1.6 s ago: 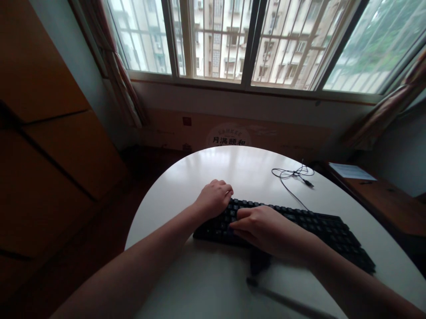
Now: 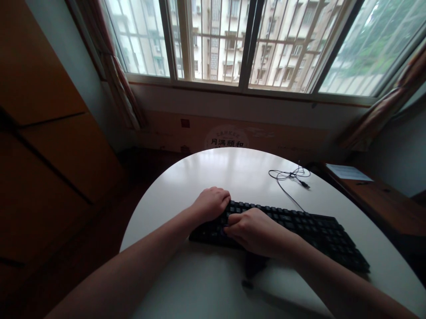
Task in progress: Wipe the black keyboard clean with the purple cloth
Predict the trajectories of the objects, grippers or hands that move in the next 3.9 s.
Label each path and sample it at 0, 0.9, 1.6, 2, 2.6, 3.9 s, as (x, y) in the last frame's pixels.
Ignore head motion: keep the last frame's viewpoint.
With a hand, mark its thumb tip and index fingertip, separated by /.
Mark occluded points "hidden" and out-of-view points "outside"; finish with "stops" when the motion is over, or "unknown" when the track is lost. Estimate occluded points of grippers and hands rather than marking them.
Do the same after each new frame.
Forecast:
right hand: (232, 233)/(236, 242) (243, 238)/(235, 235) (243, 240)/(231, 235) (241, 238)/(231, 235) (244, 236)/(236, 235) (246, 242)/(236, 232)

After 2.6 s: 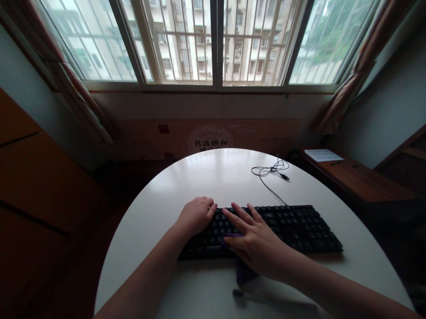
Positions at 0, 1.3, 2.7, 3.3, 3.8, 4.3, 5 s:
purple cloth: (244, 267) (243, 268) (248, 267) (253, 268) (253, 266) (255, 266) (267, 271)
right hand: (231, 247)/(224, 246) (234, 252)/(224, 243) (251, 255)/(237, 250) (257, 252)/(240, 246) (255, 246)/(240, 243) (258, 244)/(242, 243) (262, 250)/(248, 249)

